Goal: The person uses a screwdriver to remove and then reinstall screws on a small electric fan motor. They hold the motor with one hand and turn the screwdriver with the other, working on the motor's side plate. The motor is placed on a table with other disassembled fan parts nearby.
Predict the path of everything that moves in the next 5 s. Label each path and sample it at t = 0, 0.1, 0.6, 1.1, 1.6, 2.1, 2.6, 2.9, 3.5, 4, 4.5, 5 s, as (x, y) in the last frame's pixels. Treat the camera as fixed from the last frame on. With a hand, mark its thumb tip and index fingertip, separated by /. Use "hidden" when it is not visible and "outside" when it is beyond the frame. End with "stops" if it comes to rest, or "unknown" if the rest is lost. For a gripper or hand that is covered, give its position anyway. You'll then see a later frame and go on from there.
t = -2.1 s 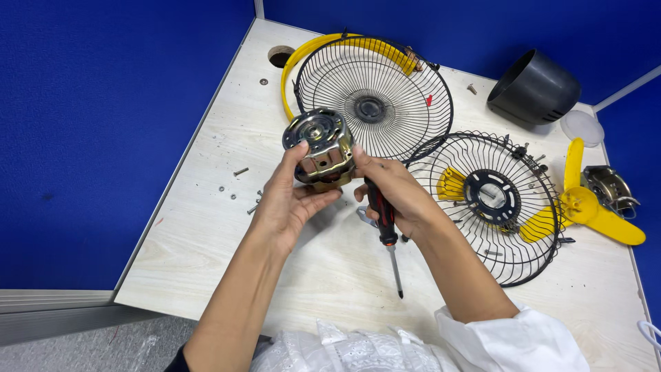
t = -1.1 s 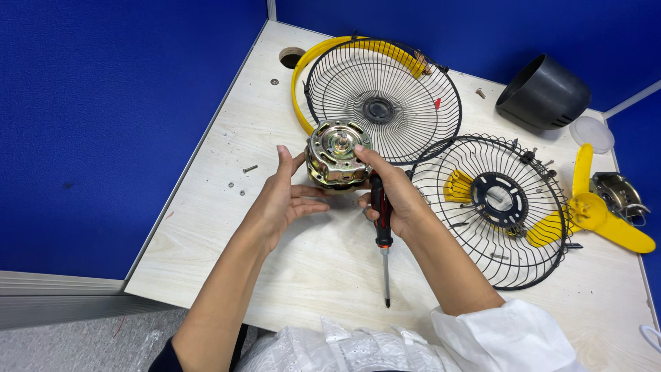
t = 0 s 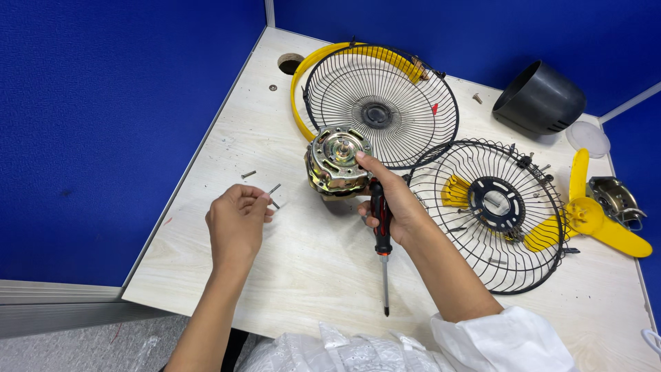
long silver screw: (273, 190) (283, 179) (319, 179) (324, 182) (334, 178) hidden hidden hidden hidden hidden hidden hidden
small metal nut: (242, 198) (242, 198) (242, 198) (242, 198) (242, 198) (242, 198) (267, 200) (282, 200) (313, 202) (317, 198) stops
left hand: (267, 197)/(268, 198) (276, 186)/(276, 185) (314, 181)/(313, 176) (319, 180)/(319, 179) (333, 175)/(321, 172) (287, 197)/(289, 201) (241, 204)/(238, 198) (254, 205)/(255, 202) (308, 206)/(312, 202) (314, 200)/(315, 199) stops

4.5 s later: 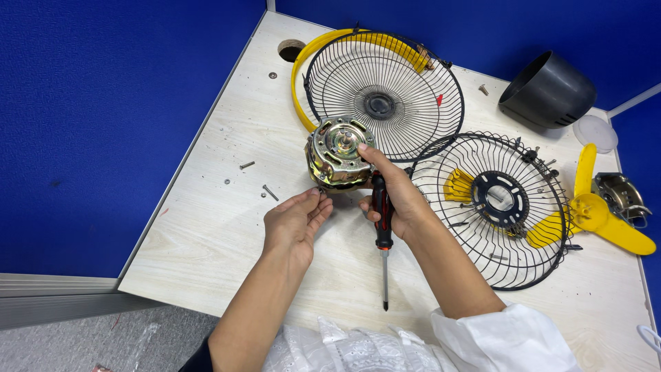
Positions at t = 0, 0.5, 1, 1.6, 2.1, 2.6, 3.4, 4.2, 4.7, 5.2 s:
metal fan motor: (340, 154) (341, 154) (340, 154) (340, 154) (340, 151) (340, 150) (344, 165) (340, 175) (346, 171) (344, 171)
red and black screwdriver: (384, 240) (384, 239) (384, 239) (384, 240) (382, 237) (382, 236) (369, 255) (372, 263) (390, 249) (381, 252)
left hand: (316, 193)/(316, 193) (314, 191)/(317, 191) (314, 190)/(318, 190) (315, 190)/(316, 189) (307, 168)/(317, 183) (322, 171)/(325, 181) (330, 161)/(317, 167) (346, 173)/(322, 169) (351, 173)/(329, 166) (344, 166)/(326, 165)
right hand: (364, 145)/(355, 172) (364, 145)/(355, 170) (364, 144)/(355, 171) (363, 146)/(355, 172) (361, 144)/(356, 174) (363, 143)/(355, 168) (371, 166)/(351, 187) (366, 181)/(361, 204) (359, 181)/(354, 173) (356, 180)/(346, 172)

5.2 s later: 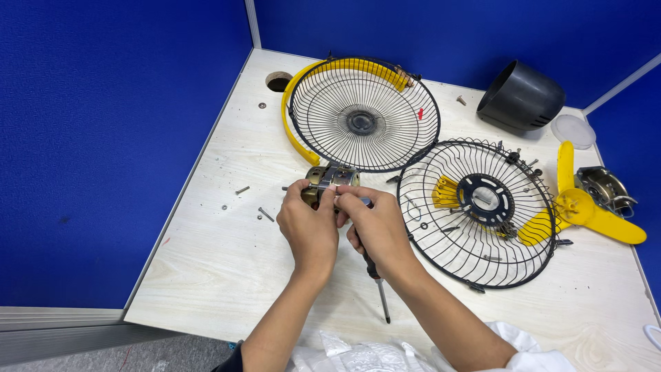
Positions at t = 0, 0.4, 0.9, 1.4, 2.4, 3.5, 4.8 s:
red and black screwdriver: (373, 265) (368, 264) (358, 197) (362, 195) stops
long silver screw: (329, 187) (329, 186) (337, 185) (340, 186) stops
left hand: (331, 186)/(314, 186) (327, 187)/(314, 187) (319, 190)/(322, 184) (321, 191)/(323, 182) (330, 197)/(325, 192) (345, 199)/(327, 181) (347, 198)/(331, 182)
right hand: (342, 198)/(333, 191) (340, 195)/(328, 195) (338, 192)/(349, 193) stops

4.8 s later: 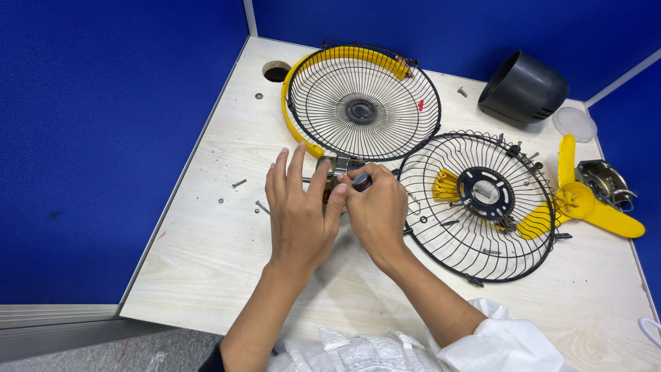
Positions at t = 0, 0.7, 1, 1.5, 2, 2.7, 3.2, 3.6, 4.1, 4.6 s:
left hand: (344, 187)/(327, 170) (345, 187)/(334, 182) (347, 186)/(333, 164) (345, 183)/(330, 165) (344, 184)/(332, 167) (347, 189)/(332, 176) (342, 185)/(332, 168) (330, 187)/(332, 168) (331, 187)/(326, 158) (332, 189)/(333, 166)

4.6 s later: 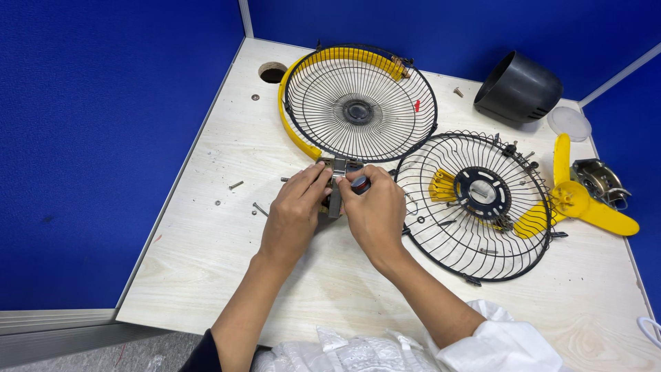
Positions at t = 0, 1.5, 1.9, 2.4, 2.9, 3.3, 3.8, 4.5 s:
metal fan motor: (337, 185) (335, 185) (336, 185) (335, 186) (335, 186) (336, 186) (337, 182) (319, 179)
red and black screwdriver: (360, 186) (361, 186) (361, 187) (361, 189) (361, 189) (364, 188) (397, 245) (397, 203)
left hand: (328, 191)/(329, 168) (329, 166)/(322, 150) (329, 172)/(324, 151) (320, 168)/(323, 155) (328, 178)/(327, 173) (329, 178)/(327, 173) (349, 203)/(313, 165) (338, 190)/(291, 162)
right hand: (339, 179)/(348, 186) (340, 178)/(348, 186) (340, 179)/(349, 186) (340, 186)/(350, 181) (343, 185)/(351, 183) (342, 183)/(348, 182) (359, 177)/(363, 193) (409, 136)/(403, 143)

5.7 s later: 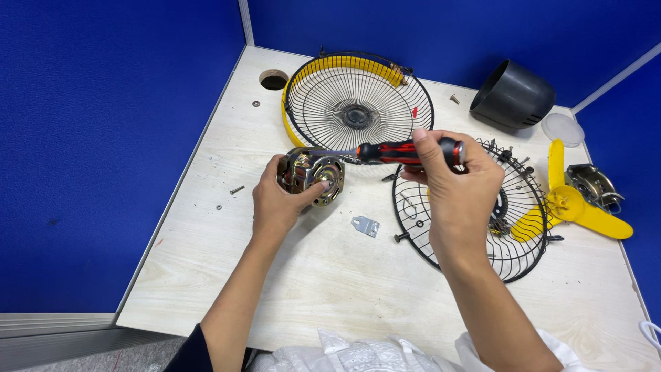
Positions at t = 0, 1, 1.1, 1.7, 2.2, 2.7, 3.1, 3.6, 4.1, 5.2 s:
red and black screwdriver: (380, 153) (379, 177) (379, 177) (378, 183) (373, 181) (375, 187) stops
left hand: (329, 186)/(298, 164) (330, 190)/(286, 151) (330, 190)/(287, 151) (334, 187)/(298, 154) (333, 188)/(299, 155) (334, 186)/(291, 153) (335, 187)/(291, 152) (333, 185)/(295, 151) (331, 184)/(294, 154) (285, 148)/(290, 159)
right hand: (421, 132)/(419, 138) (416, 170)/(414, 169) (416, 171)/(414, 169) (418, 171)/(427, 241) (404, 211)/(408, 177) (403, 196)/(404, 185) (399, 206)/(407, 179) (395, 210)/(393, 189) (394, 210)/(393, 189) (391, 213)/(388, 187)

